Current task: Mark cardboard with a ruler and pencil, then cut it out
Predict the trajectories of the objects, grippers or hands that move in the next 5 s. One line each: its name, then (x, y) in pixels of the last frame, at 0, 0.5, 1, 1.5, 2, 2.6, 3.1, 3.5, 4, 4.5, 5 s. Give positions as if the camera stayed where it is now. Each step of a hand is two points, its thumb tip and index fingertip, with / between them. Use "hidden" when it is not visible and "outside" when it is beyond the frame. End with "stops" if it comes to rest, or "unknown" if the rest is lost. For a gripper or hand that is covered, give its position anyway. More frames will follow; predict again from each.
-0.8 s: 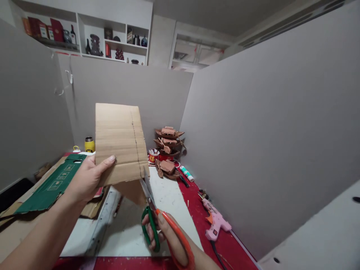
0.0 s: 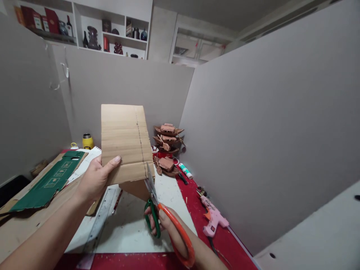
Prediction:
brown cardboard piece with pencil line: (126, 145) (128, 147) (128, 146) (129, 146) (130, 146) (131, 146) (136, 150) (135, 149) (131, 154) (132, 157) (137, 166)
scissors with orange and green handles: (159, 208) (158, 208) (159, 208) (161, 210) (161, 212) (161, 213) (164, 208) (166, 209) (162, 209) (165, 208) (171, 207)
left hand: (123, 156)/(122, 149) (125, 158)/(124, 150) (125, 158)/(124, 150) (125, 159)/(126, 150) (125, 159)/(127, 151) (123, 159)/(126, 151) (130, 165)/(132, 155) (131, 165)/(132, 153) (129, 164)/(129, 155) (132, 167)/(132, 159) (138, 174)/(137, 161)
right hand: (159, 209)/(148, 217) (158, 210)/(147, 217) (158, 207)/(147, 217) (158, 207)/(150, 221) (158, 211)/(151, 224) (157, 214)/(152, 232) (162, 205)/(152, 218) (160, 208)/(158, 223) (158, 208)/(152, 224) (161, 206)/(156, 225) (163, 205)/(158, 221)

